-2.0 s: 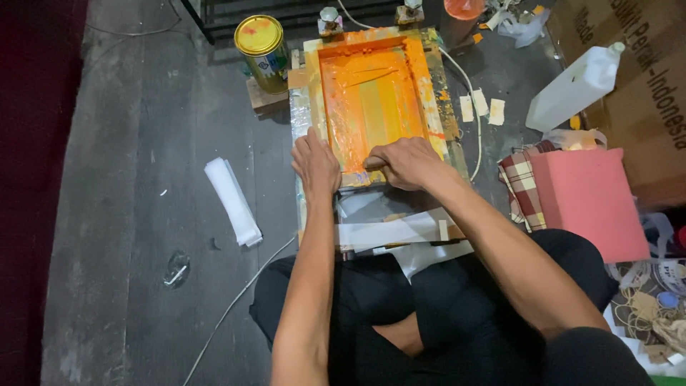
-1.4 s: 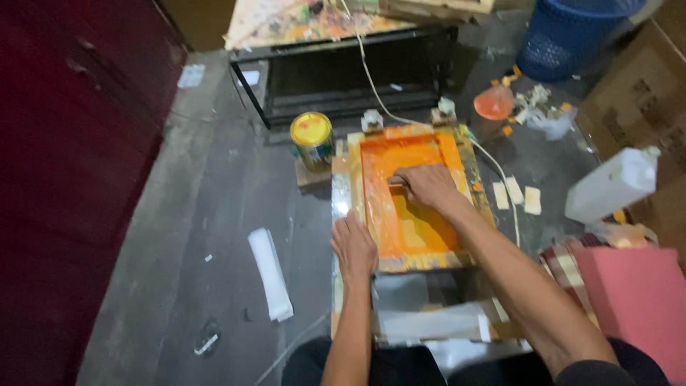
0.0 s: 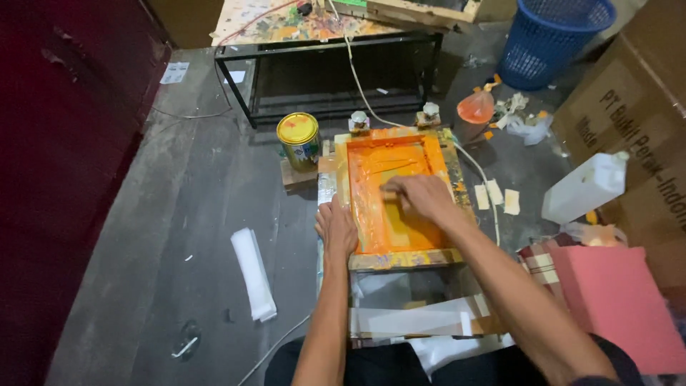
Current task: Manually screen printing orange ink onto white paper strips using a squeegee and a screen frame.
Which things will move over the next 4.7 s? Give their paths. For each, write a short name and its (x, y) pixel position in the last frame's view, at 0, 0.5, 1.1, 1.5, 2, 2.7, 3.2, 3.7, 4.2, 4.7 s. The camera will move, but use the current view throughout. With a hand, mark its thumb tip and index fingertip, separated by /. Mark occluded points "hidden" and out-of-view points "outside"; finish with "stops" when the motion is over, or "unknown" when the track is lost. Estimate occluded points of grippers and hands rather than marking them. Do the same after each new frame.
wooden screen frame with orange ink: (397, 197) (388, 188) (389, 180) (390, 181) (397, 177) (401, 168) (404, 155) stops
wooden squeegee: (402, 194) (393, 194) (401, 231) (437, 208) (445, 194) stops
left hand: (346, 207)/(337, 195) (342, 200)/(333, 190) (344, 217)/(336, 206) (344, 217)/(338, 207) (370, 253)/(347, 233) (360, 232)/(339, 213) (353, 209)/(342, 186) (358, 205)/(341, 185) (345, 206)/(335, 186) (340, 199)/(333, 185)
right hand: (401, 194)/(392, 194) (392, 196)/(393, 197) (404, 236)/(398, 235) (436, 202)/(452, 196) (464, 247)/(478, 226) (486, 230)/(506, 205) (497, 197)/(517, 177) (505, 183)/(515, 181) (512, 185)/(515, 180) (450, 247)/(450, 233)

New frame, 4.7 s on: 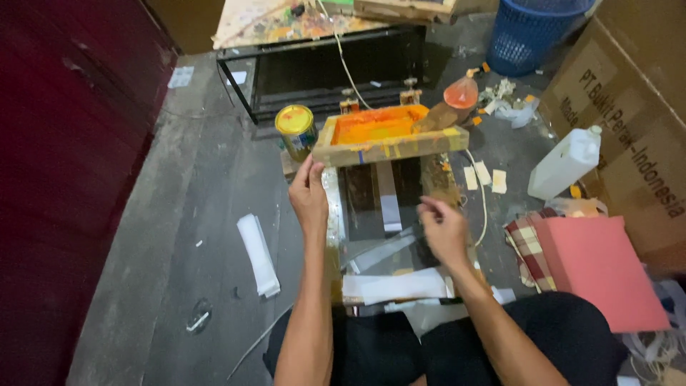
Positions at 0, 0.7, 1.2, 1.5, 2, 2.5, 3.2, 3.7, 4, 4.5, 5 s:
wooden screen frame with orange ink: (387, 134) (391, 131) (389, 159) (387, 170) (373, 160) stops
white paper strip: (388, 197) (397, 201) (411, 285) (383, 285) (107, 277) (125, 222) (183, 223) hidden hidden hidden hidden
white paper strip: (399, 287) (399, 287) (399, 287) (399, 287) (399, 287) (399, 287) (399, 287) (399, 287) (392, 264) (388, 253) (402, 241)
left hand: (318, 162)/(313, 152) (326, 157)/(317, 158) (334, 213)/(326, 206) (337, 235)/(330, 228) (290, 241)/(291, 234) (254, 277)/(231, 263) (255, 276)/(236, 260) (240, 254)/(220, 242) (359, 267)/(355, 238) (358, 242)/(361, 242) (357, 217)/(346, 197)
right hand: (421, 211)/(421, 199) (399, 235)/(400, 238) (452, 243)/(445, 236) (452, 233)/(448, 221) (342, 214)/(339, 197) (204, 222)/(198, 218) (244, 264)/(239, 262) (338, 223)/(331, 216) (420, 246)/(416, 230) (416, 232)/(414, 216) (446, 237)/(449, 215)

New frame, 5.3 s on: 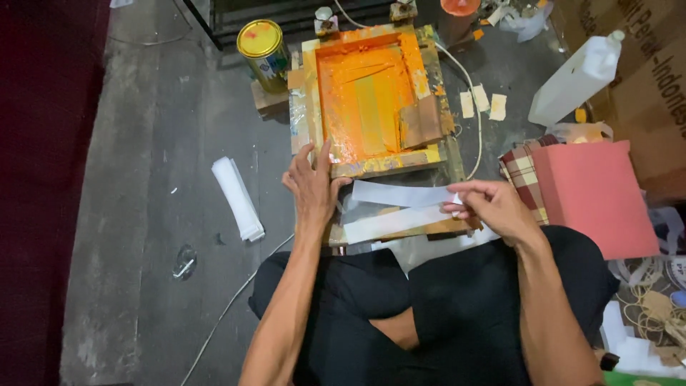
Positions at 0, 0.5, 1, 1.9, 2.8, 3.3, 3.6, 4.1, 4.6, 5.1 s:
wooden screen frame with orange ink: (371, 100) (382, 71) (384, 62) (381, 62) (378, 67) (376, 107) (382, 94) (372, 113) (365, 113) (363, 103)
wooden squeegee: (420, 122) (420, 122) (420, 122) (420, 122) (420, 122) (420, 122) (420, 122) (406, 122) (364, 90) (365, 122)
white paper strip: (406, 195) (382, 154) (380, 141) (378, 136) (378, 141) hidden hidden hidden hidden hidden
left hand: (351, 179)/(331, 140) (341, 103)/(300, 66) (340, 85)/(295, 43) (333, 78)/(291, 42) (335, 102)/(303, 67) (360, 184)/(323, 149) (363, 175)/(324, 135) (321, 122)/(309, 118) (307, 127)/(305, 124) (305, 124)/(301, 122)
right hand: (463, 198)/(449, 188) (386, 203)/(390, 159) (379, 201)/(380, 175) (385, 201)/(386, 173) (392, 205)/(389, 194) (408, 206)/(402, 199) (416, 187)/(409, 184) (392, 132)/(410, 100) (366, 89)/(366, 88) (371, 120)/(368, 123)

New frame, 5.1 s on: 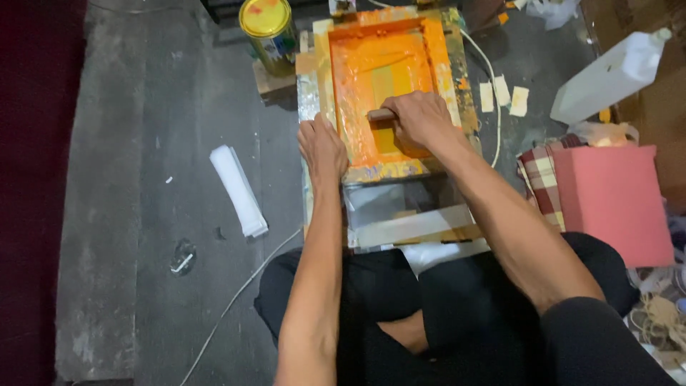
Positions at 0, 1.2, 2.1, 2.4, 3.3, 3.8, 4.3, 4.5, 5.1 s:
wooden screen frame with orange ink: (386, 94) (394, 106) (388, 92) (386, 87) (386, 91) (384, 88) (387, 100) (391, 101) (383, 90)
wooden squeegee: (389, 117) (388, 82) (392, 139) (390, 113) (390, 106) (392, 142) (388, 112) (388, 74) (385, 102)
left hand: (327, 122)/(322, 117) (331, 131)/(328, 130) (329, 108)/(322, 98) (329, 116)/(325, 114) (328, 119)/(324, 115) (326, 115)/(321, 107) (333, 125)/(326, 119) (332, 124)/(325, 116) (329, 117)/(323, 111)
right hand: (401, 119)/(398, 123) (395, 93)/(391, 90) (406, 141)/(391, 140) (405, 126)/(395, 126) (398, 122)/(394, 114) (406, 152)/(396, 146) (405, 119)/(404, 120) (395, 84)/(395, 85) (399, 112)/(393, 110)

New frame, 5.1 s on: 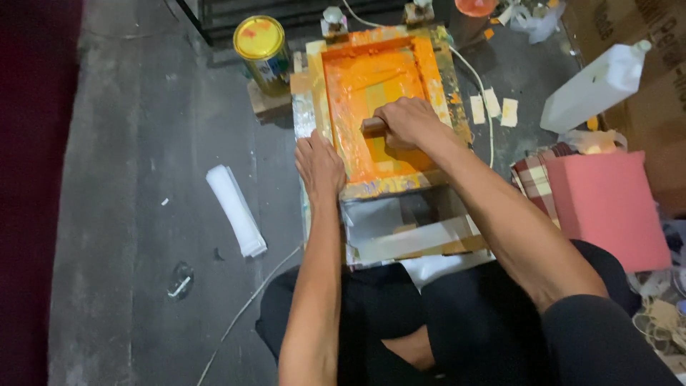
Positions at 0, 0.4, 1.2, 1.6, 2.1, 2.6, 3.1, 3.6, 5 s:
wooden screen frame with orange ink: (379, 112) (377, 104) (390, 129) (387, 118) (382, 105) (384, 116) (388, 121) (379, 107) (381, 104)
wooden squeegee: (383, 125) (390, 154) (390, 112) (387, 135) (390, 158) (390, 128) (384, 113) (387, 153) (387, 127)
left hand: (326, 140)/(320, 133) (326, 133)/(319, 125) (337, 154)/(330, 148) (332, 145)/(324, 138) (329, 132)/(322, 126) (332, 143)/(325, 138) (332, 146)/(326, 143) (327, 133)/(320, 127) (330, 133)/(324, 130)
right hand: (396, 133)/(390, 131) (403, 160)/(396, 159) (399, 124)/(396, 121) (400, 143)/(395, 140) (405, 168)/(400, 165) (404, 134)/(401, 138) (393, 125)/(390, 117) (403, 162)/(397, 158) (400, 137)/(393, 133)

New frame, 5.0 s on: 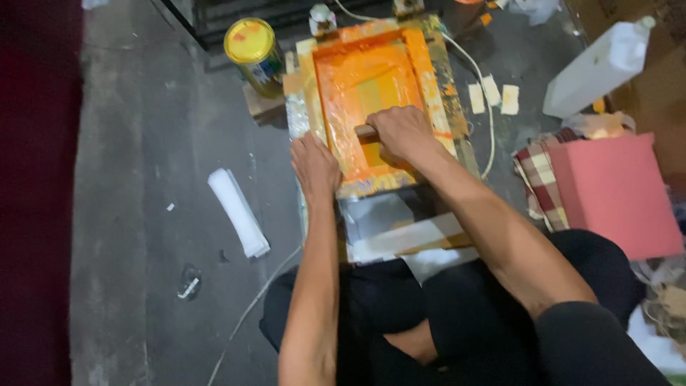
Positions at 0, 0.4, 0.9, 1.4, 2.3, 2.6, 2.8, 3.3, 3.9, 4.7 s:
wooden squeegee: (376, 132) (382, 159) (384, 161) (434, 122) (445, 131) stops
left hand: (319, 140)/(314, 137) (317, 138)/(312, 131) (315, 141)/(310, 134) (317, 137)/(313, 130) (419, 198)/(413, 170) (422, 189)/(428, 177) (408, 180)/(406, 194) (342, 187)/(328, 174) (332, 198)/(318, 189) (348, 190)/(326, 172)
right hand: (390, 141)/(383, 137) (397, 170)/(386, 163) (401, 166)/(400, 168) (428, 124)/(445, 113) (430, 201)/(415, 171) (489, 151)/(473, 139) (459, 158)/(466, 170) (455, 161)/(460, 167) (463, 160)/(475, 156) (446, 145)/(461, 145)

